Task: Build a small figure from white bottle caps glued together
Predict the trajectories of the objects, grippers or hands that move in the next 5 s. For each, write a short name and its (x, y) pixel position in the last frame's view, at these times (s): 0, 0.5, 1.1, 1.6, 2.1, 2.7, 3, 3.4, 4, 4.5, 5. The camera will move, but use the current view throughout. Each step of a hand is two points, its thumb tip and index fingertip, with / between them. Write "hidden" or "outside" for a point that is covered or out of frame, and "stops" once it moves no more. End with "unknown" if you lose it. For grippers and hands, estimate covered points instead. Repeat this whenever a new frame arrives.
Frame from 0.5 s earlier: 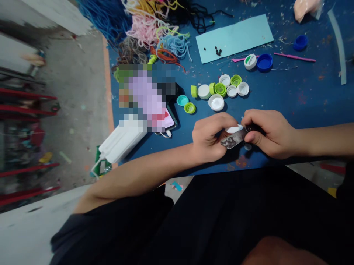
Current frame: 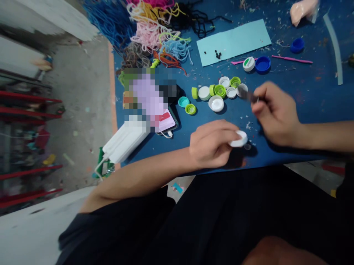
white bottle cap: (238, 139) (235, 131) (236, 128) (238, 130) (235, 126) (241, 135) (237, 129) (236, 130) (239, 127) (233, 121) (232, 124)
metal knife blade: (247, 95) (269, 161) (250, 154) (263, 155) (245, 154) (256, 159) (263, 147) (257, 161) (269, 140) (245, 115) (237, 133)
left hand: (239, 140)/(240, 142) (242, 134)/(239, 136) (255, 135)/(235, 136) (259, 139)/(237, 137) (257, 131)/(236, 133) (259, 144)/(241, 141) (256, 132)/(236, 135) (257, 134)/(235, 137) (256, 134)/(239, 133) (228, 125)/(232, 126) (233, 133)/(233, 131)
right hand: (249, 112)/(250, 113) (246, 132)/(235, 129) (244, 130)/(246, 131) (245, 132)/(250, 130) (244, 130)/(245, 129) (242, 138)/(256, 135) (245, 128)/(241, 126) (247, 135)/(242, 132) (248, 123)/(247, 125) (250, 115)/(254, 116) (243, 136)/(244, 129)

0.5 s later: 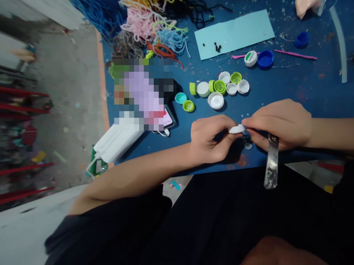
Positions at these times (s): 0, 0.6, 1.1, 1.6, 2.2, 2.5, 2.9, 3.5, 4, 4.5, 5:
white bottle cap: (237, 130) (237, 127) (239, 129) (237, 125) (242, 134) (239, 128) (238, 129) (241, 126) (235, 120) (234, 123) (237, 121)
metal knife blade: (272, 162) (251, 154) (265, 154) (246, 153) (257, 159) (265, 146) (258, 161) (271, 139) (247, 114) (239, 132) (236, 133)
left hand: (243, 133)/(240, 136) (258, 134)/(236, 135) (263, 140)/(239, 136) (261, 131)/(237, 132) (262, 144)/(242, 141) (261, 132)/(238, 135) (262, 135)/(236, 136) (261, 134)/(240, 132) (231, 124)/(233, 125) (236, 133)/(235, 130) (245, 133)/(235, 134)
right hand: (248, 131)/(237, 128) (246, 128)/(246, 129) (247, 131)/(251, 129) (245, 129)/(246, 127) (242, 137)/(257, 134) (246, 127)/(242, 125) (248, 134)/(243, 131) (250, 122)/(248, 124) (253, 114)/(256, 114) (246, 136)/(246, 128) (240, 137)/(250, 130)

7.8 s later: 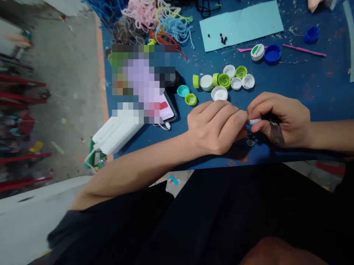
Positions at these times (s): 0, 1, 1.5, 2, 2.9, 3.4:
white bottle cap: (254, 121) (253, 107) (246, 111) (234, 113) (253, 110) (251, 115)
metal knife blade: (277, 133) (277, 106) (273, 109) (273, 111) (249, 114) (249, 122)
left hand: (250, 126)/(244, 118) (248, 121)/(235, 117) (254, 115)/(239, 106) (252, 122)/(235, 115) (251, 116)/(243, 117) (238, 119)/(245, 115)
right hand: (247, 130)/(249, 125) (255, 117)/(258, 114) (244, 118)/(247, 109) (247, 117)/(251, 115) (244, 121)/(251, 110) (250, 116)/(250, 116)

